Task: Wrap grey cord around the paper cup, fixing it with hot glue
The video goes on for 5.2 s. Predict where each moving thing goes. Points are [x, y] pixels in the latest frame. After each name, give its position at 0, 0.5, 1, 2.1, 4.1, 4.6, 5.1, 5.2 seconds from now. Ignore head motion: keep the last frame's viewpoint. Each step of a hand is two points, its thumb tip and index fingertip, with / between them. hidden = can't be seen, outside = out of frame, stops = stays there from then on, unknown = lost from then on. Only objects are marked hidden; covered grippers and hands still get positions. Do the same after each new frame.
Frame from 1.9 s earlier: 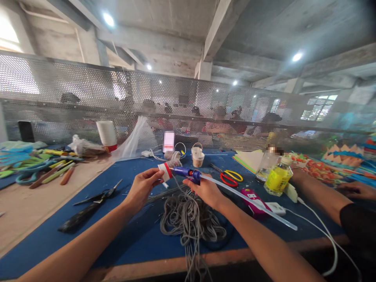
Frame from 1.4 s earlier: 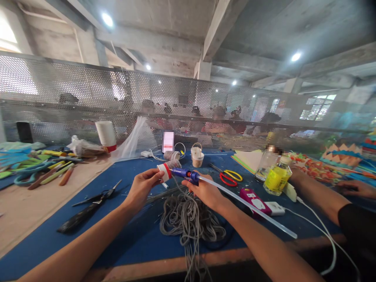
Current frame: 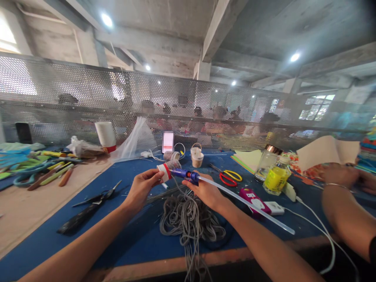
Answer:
blue hot glue gun: [188, 175] [188, 176] [188, 176] [187, 177] [230, 154] [224, 163] [218, 169] [218, 169]
right hand: [184, 183]/[188, 181] [184, 182]/[189, 182] [184, 183]/[189, 181] [185, 184]/[189, 182] [226, 161]/[229, 156] [226, 171]/[227, 166] [220, 172]/[220, 169] [211, 169]/[211, 168]

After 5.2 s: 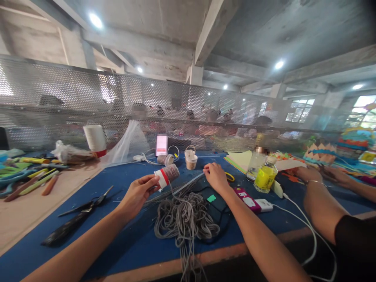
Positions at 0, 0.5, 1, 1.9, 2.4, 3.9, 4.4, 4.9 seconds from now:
white paper cup with red band and cord wrapping: [167, 175] [169, 174] [169, 179] [174, 185] [175, 187] stops
left hand: [160, 177]/[161, 177] [163, 180]/[164, 177] [166, 182]/[167, 180] [170, 187]/[172, 188] [170, 189]/[172, 188] [171, 191]/[173, 189] stops
right hand: [205, 170]/[204, 169] [173, 195]/[171, 189] [177, 184]/[177, 185] [177, 182]/[177, 181] stops

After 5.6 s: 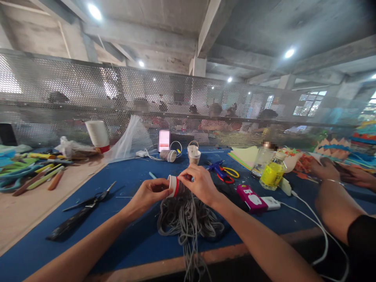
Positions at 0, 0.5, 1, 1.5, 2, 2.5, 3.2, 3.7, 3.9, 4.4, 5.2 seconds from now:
white paper cup with red band and cord wrapping: [178, 186] [178, 187] [178, 188] [178, 188] [175, 177] [174, 178] [171, 174] [170, 174] [169, 173] [167, 170] [164, 169]
blue hot glue gun: [215, 167] [215, 167] [215, 167] [215, 167] [215, 167] [215, 167] [216, 166] [219, 160] [225, 154] [201, 155] [186, 171]
left hand: [174, 190]/[176, 190] [174, 191]/[176, 190] [175, 192]/[177, 192] [175, 192]/[177, 191] [168, 180]/[170, 178] [165, 177]/[165, 181] [164, 176]/[163, 179] [162, 176]/[161, 178] [161, 174]/[161, 176] [161, 174]/[161, 174] [162, 175]/[163, 173]
right hand: [180, 177]/[180, 178] [180, 178]/[181, 179] [181, 178]/[181, 179] [181, 176]/[181, 177] [186, 168]/[183, 165] [183, 174]/[181, 166] [216, 171]/[221, 167] [220, 164]/[224, 162] [223, 156]/[225, 157] [196, 160]/[194, 166] [181, 179]/[184, 179]

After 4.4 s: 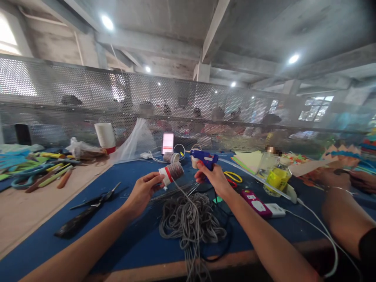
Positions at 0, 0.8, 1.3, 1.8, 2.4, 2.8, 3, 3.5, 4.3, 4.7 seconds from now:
blue hot glue gun: [205, 158] [189, 174] [189, 176] [189, 177] stops
right hand: [200, 163]/[197, 170] [184, 182]/[188, 182] [185, 183]/[189, 182] [185, 184]/[191, 183] stops

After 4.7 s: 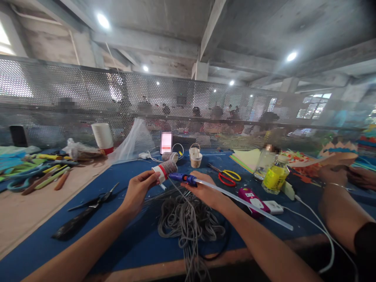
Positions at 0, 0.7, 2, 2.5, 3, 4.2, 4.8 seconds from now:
white paper cup with red band and cord wrapping: [164, 170] [166, 173] [168, 173] [169, 170] [171, 174] [179, 186] [180, 187]
blue hot glue gun: [186, 179] hidden [219, 169] stops
left hand: [161, 173]/[161, 173] [161, 174]/[161, 175] [162, 174]/[163, 175] [164, 176]/[165, 175] [167, 178]/[168, 177] [174, 191]/[177, 191] [174, 192]/[177, 194]

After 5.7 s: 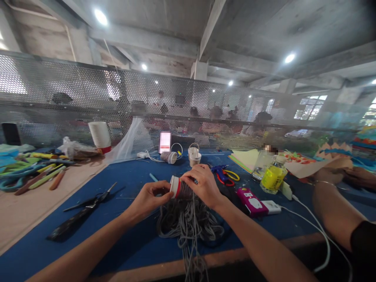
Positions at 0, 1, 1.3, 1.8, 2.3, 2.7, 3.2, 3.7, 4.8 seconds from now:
white paper cup with red band and cord wrapping: [181, 188] [181, 189] [181, 190] [181, 190] [181, 191] [181, 191] [181, 191] [181, 191] [177, 181]
left hand: [174, 193]/[176, 196] [174, 193]/[177, 197] [175, 194]/[177, 197] [175, 194]/[177, 197] [175, 195]/[178, 197] [175, 195]/[177, 198] [175, 195]/[177, 198] [175, 195]/[177, 198] [169, 183]/[172, 183]
right hand: [182, 178]/[182, 180] [182, 179]/[183, 181] [182, 180]/[183, 182] [182, 180]/[184, 182] [182, 181]/[183, 182] [181, 181]/[183, 183] [181, 181]/[183, 183] [182, 181]/[184, 183] [185, 174]/[184, 169]

